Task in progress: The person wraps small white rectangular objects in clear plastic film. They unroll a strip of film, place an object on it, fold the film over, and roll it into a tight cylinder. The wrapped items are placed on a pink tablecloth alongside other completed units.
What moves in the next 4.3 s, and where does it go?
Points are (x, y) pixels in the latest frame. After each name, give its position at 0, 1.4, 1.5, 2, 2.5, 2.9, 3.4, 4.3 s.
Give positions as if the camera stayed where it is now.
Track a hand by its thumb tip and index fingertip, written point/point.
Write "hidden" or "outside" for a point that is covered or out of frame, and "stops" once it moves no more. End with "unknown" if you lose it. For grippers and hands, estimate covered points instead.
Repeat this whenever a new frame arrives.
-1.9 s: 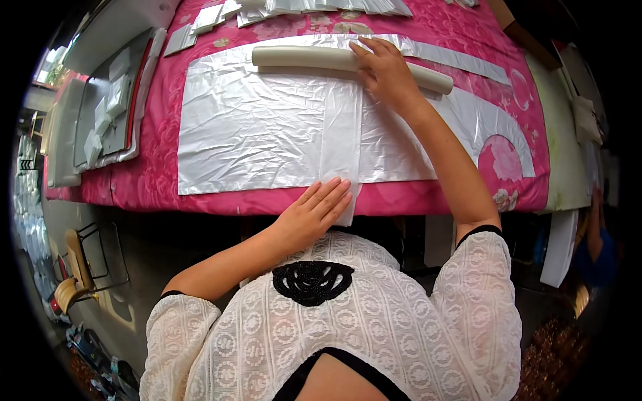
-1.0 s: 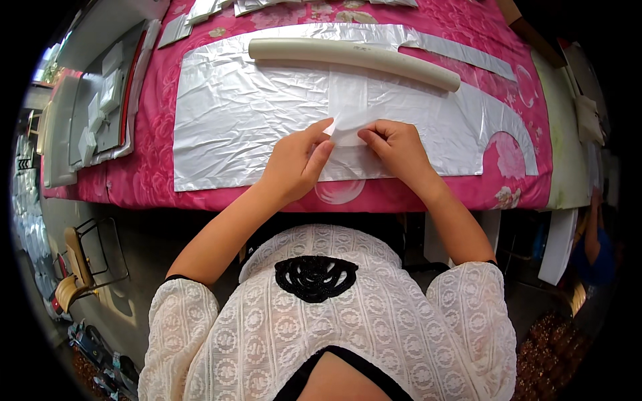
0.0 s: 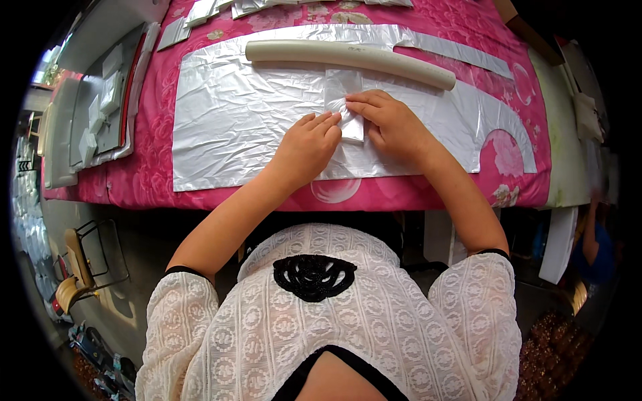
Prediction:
off-white plastic pipe: (352, 55) (352, 55) (352, 55) (352, 55) (352, 55) (352, 55) (352, 55) (351, 85)
small folded white plastic apron: (344, 108) (349, 119) (349, 118) (346, 117) (288, 173) (297, 202) outside outside
left hand: (336, 140)/(337, 129) (353, 136)/(353, 94) (369, 148)/(352, 93) (373, 152)/(341, 89) (273, 220)/(285, 217) (279, 214)/(278, 204) (290, 214)/(294, 195) (332, 160)/(336, 121)
right hand: (371, 123)/(351, 106) (354, 114)/(365, 131) (355, 113)/(365, 130) (381, 139)/(392, 126) (261, 192)/(267, 144) (307, 193)/(308, 184) (410, 1)/(412, 2) (398, 154)/(406, 121)

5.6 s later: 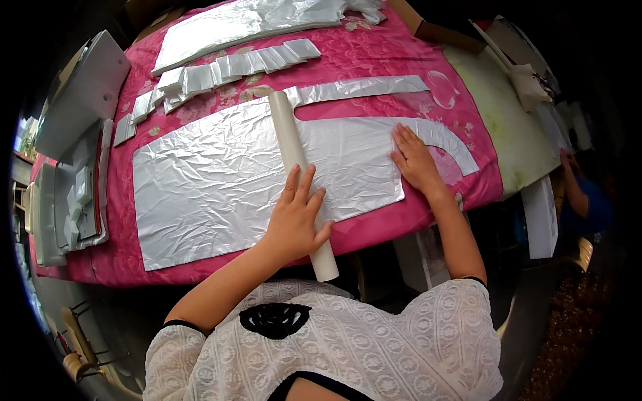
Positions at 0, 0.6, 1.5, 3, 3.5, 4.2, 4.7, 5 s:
off-white plastic pipe: (301, 182) (302, 185) (303, 184) (301, 186) (301, 186) (220, 209) (169, 223) (154, 229)
thin white plastic apron: (321, 162) (330, 168) (257, 176) (249, 175) (225, 170) (211, 188) (172, 199) (161, 197)
left hand: (327, 223)/(322, 192) (332, 210)/(321, 176) (283, 200)/(279, 167) (297, 205)/(289, 172) (298, 199)/(287, 165) (173, 231)/(154, 204) (173, 286)/(163, 273) (177, 293)/(181, 274)
right hand: (392, 153)/(394, 131) (363, 177)/(368, 170) (321, 275)/(338, 266) (176, 132)/(185, 107) (213, 226)/(191, 198) (203, 297)/(194, 284) (153, 233)/(143, 217) (136, 210)/(149, 175)

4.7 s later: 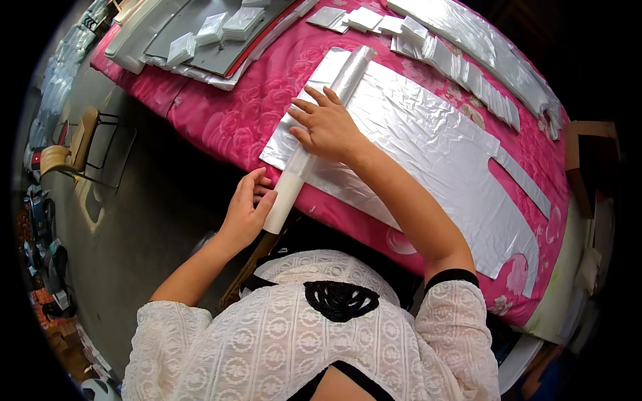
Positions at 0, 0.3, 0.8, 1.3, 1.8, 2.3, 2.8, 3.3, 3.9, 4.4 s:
off-white plastic pipe: (316, 135) (306, 130) (407, 146) (390, 187) (365, 204) (323, 236) (426, 191) (424, 188) (451, 213) (475, 140)
thin white plastic apron: (325, 115) (318, 104) (419, 124) (398, 172) (388, 190) (465, 184) (420, 175) (437, 175) (432, 166) (418, 180)
left hand: (271, 194)/(266, 172) (285, 209)/(291, 191) (361, 235)/(375, 217) (352, 219)/(354, 225) (338, 244)/(335, 239) (272, 261)/(282, 251) (385, 219)/(412, 191) (384, 267)/(415, 225) (386, 248)/(415, 227) (370, 253)/(399, 237)
right hand: (294, 130)/(292, 106) (301, 96)/(335, 79) (411, 115)/(406, 101) (449, 128)/(445, 124) (442, 153)/(441, 156) (517, 176)/(515, 177) (468, 146)/(466, 146) (426, 208)/(432, 186) (457, 228)/(465, 207) (471, 152)/(475, 134)

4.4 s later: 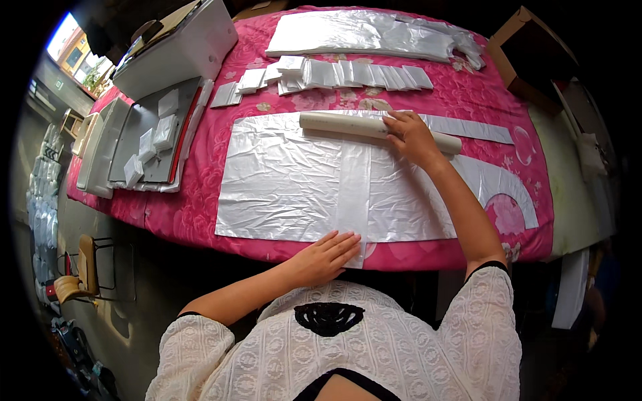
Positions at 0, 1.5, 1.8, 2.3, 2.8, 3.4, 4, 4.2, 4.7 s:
thin white plastic apron: (353, 192) (357, 181) (356, 182) (351, 207) (350, 190) (354, 195) (301, 238) (288, 262) (418, 70)
left hand: (343, 273)/(359, 249) (356, 222)/(354, 187) (350, 207)/(354, 179) (339, 230)/(351, 215) (339, 193)/(320, 168) (375, 219)/(347, 169) (288, 270)/(296, 273) (292, 276)/(293, 275) (307, 268)/(311, 247)
right hand: (389, 140)/(384, 122) (366, 190)/(374, 185) (373, 189)/(362, 174) (370, 218)/(358, 215) (359, 188)/(368, 198) (361, 198)/(370, 202) (286, 241)/(283, 213) (284, 269)/(277, 255) (428, 72)/(430, 73)

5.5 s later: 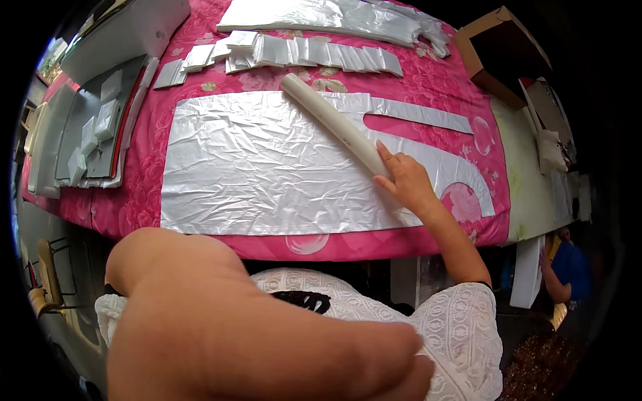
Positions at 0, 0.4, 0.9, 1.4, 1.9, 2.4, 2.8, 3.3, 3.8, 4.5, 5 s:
off-white plastic pipe: (352, 138) (322, 167) (359, 178) (354, 177) (354, 177) (354, 177) (349, 180) (358, 187) stops
thin white plastic apron: (316, 162) (316, 162) (372, 171) (362, 188) (328, 186) (328, 182) (306, 168) (320, 179) (328, 175) (310, 164) (322, 165)
right hand: (376, 179)/(379, 143) (349, 206)/(352, 179) (471, 184)/(473, 181) (334, 256)/(335, 241) (326, 207)/(330, 203) (497, 201)/(492, 201) (340, 265)/(356, 260) (349, 271)/(359, 270) (348, 160)/(362, 165) (470, 113)/(461, 106) (462, 68)/(454, 60)

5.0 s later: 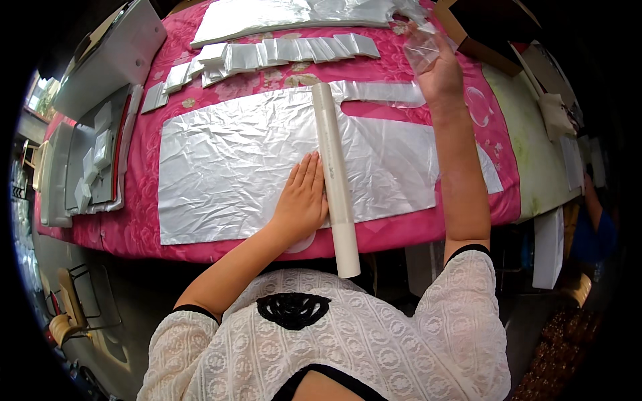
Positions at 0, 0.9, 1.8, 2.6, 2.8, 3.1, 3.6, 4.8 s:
off-white plastic pipe: (335, 177) (335, 177) (335, 177) (335, 179) (337, 179) (319, 182) (195, 197) (226, 196)
thin white plastic apron: (296, 160) (285, 159) (280, 160) (279, 161) (278, 160) (284, 161) (198, 174) (234, 166)
left hand: (322, 193)/(319, 159) (332, 191)/(327, 158) (327, 194)/(323, 160) (326, 195)/(322, 159) (324, 193)/(320, 152) (262, 178)/(259, 140) (173, 244)/(170, 224) (232, 251)/(246, 237)
right hand: (434, 32)/(423, 25) (345, 91)/(342, 62) (353, 91)/(364, 67) (347, 216)/(334, 188) (348, 222)/(334, 194) (314, 229)/(301, 200) (219, 203)/(204, 182) (212, 183)/(225, 168)

